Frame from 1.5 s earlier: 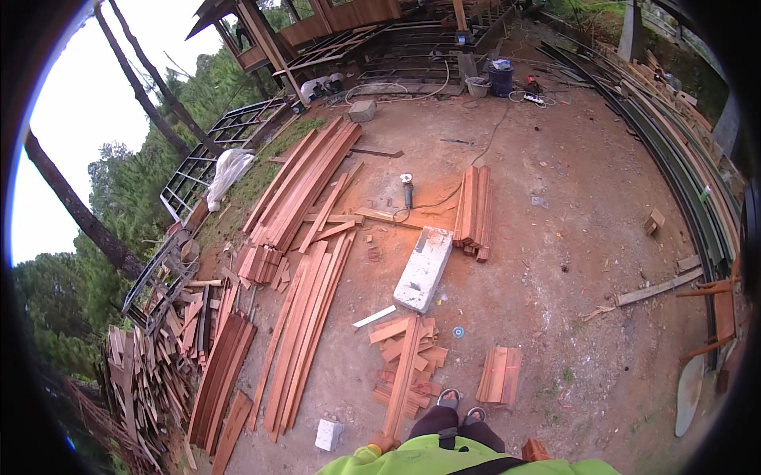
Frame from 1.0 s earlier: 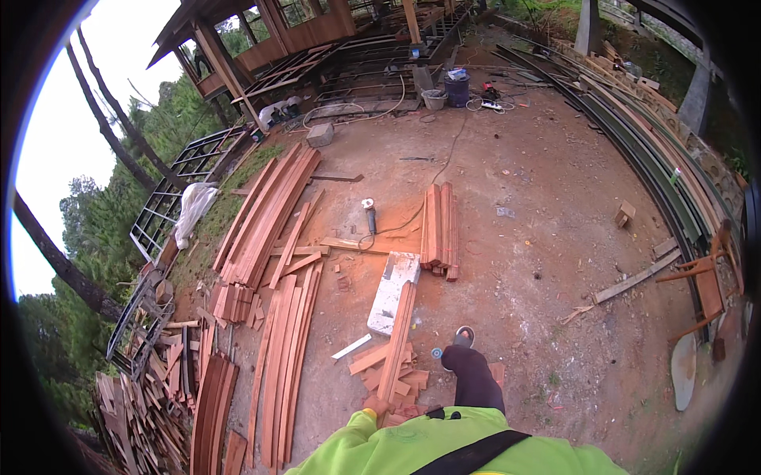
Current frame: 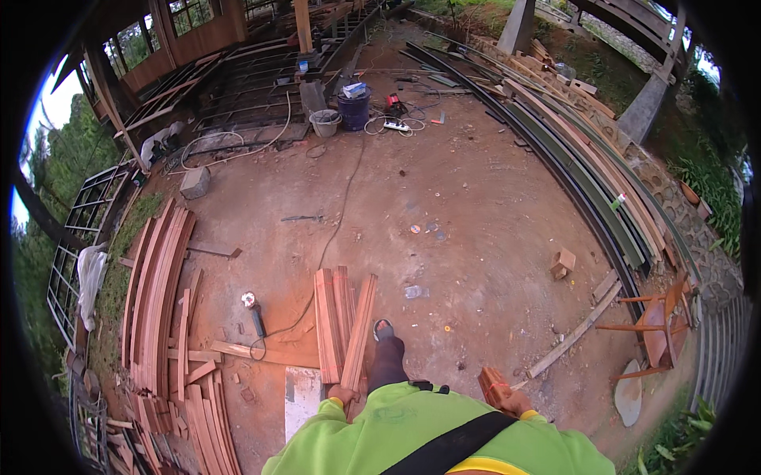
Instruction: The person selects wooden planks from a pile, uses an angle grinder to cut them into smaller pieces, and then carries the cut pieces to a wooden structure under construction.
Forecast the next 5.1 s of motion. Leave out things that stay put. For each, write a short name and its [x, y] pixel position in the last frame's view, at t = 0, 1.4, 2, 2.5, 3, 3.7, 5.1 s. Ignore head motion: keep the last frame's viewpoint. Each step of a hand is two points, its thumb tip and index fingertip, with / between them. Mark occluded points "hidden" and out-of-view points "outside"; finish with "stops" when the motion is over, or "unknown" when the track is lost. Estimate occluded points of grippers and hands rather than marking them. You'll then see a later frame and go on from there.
bundle of long wooden slats: [357, 344] [299, 234] [230, 176] [217, 142] [225, 135] [209, 101] [217, 51]
tied bundle of short wooden slats: [497, 391] [360, 143] [329, 135] [292, 111] [273, 93] [264, 84] [256, 38]
left hand: [349, 405]/[340, 399] [325, 254]/[318, 266] [245, 183]/[244, 190] [230, 149]/[225, 155] [230, 136]/[228, 144] [210, 104]/[207, 109] [217, 51]/[215, 54]
right hand: [488, 406]/[499, 394] [366, 146]/[372, 144] [325, 137]/[334, 139] [289, 111]/[295, 113] [272, 93]/[280, 93] [259, 84]/[267, 85] [251, 37]/[257, 38]

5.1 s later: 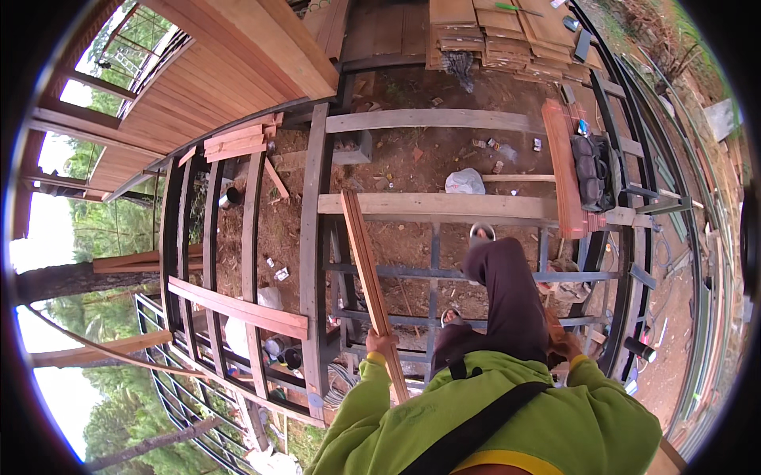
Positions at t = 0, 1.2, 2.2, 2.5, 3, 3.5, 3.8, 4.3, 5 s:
bundle of long wooden slats: [371, 291] [346, 69] outside [291, 13] [263, 34] [214, 46] [209, 54] [191, 56] [173, 83]
tied bundle of short wooden slats: [554, 335] [514, 68] outside outside outside outside outside outside [201, 14]
left hand: [398, 337]/[387, 332] [355, 100]/[342, 109] outside/[325, 9] outside/[319, 12] [292, 10]/[292, 17] [242, 25]/[242, 25] [235, 31]/[236, 32] [205, 37]/[207, 41] [187, 62]/[187, 70]
right hand: [547, 350]/[559, 341] [513, 71]/[530, 73] outside outside outside outside outside outside [200, 12]/[207, 8]

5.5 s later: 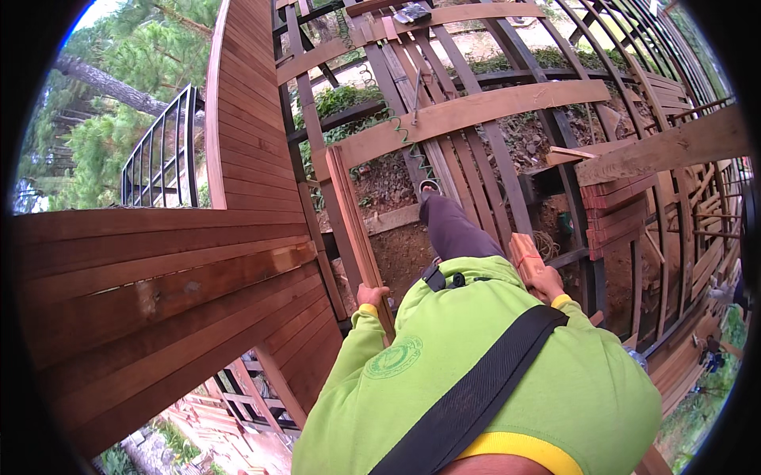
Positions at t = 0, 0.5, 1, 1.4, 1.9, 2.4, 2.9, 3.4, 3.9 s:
bundle of long wooden slats: [358, 237] [347, 207] [306, 158] [266, 112] [259, 51] [258, 17] [250, 9] [260, 23] outside
tied bundle of short wooden slats: [529, 265] [521, 164] [447, 92] [387, 66] [357, 23] outside outside outside outside
left hand: [387, 289]/[371, 286] [376, 244]/[358, 247] [332, 187]/[324, 196] [286, 136]/[285, 140] [267, 64]/[266, 70] [263, 25]/[263, 28] [254, 20]/[254, 21] [262, 38]/[262, 43] outside
right hand: [526, 285]/[542, 276] [524, 180]/[540, 170] [447, 101]/[464, 95] [386, 74]/[406, 71] [355, 22]/[373, 23] outside outside outside outside

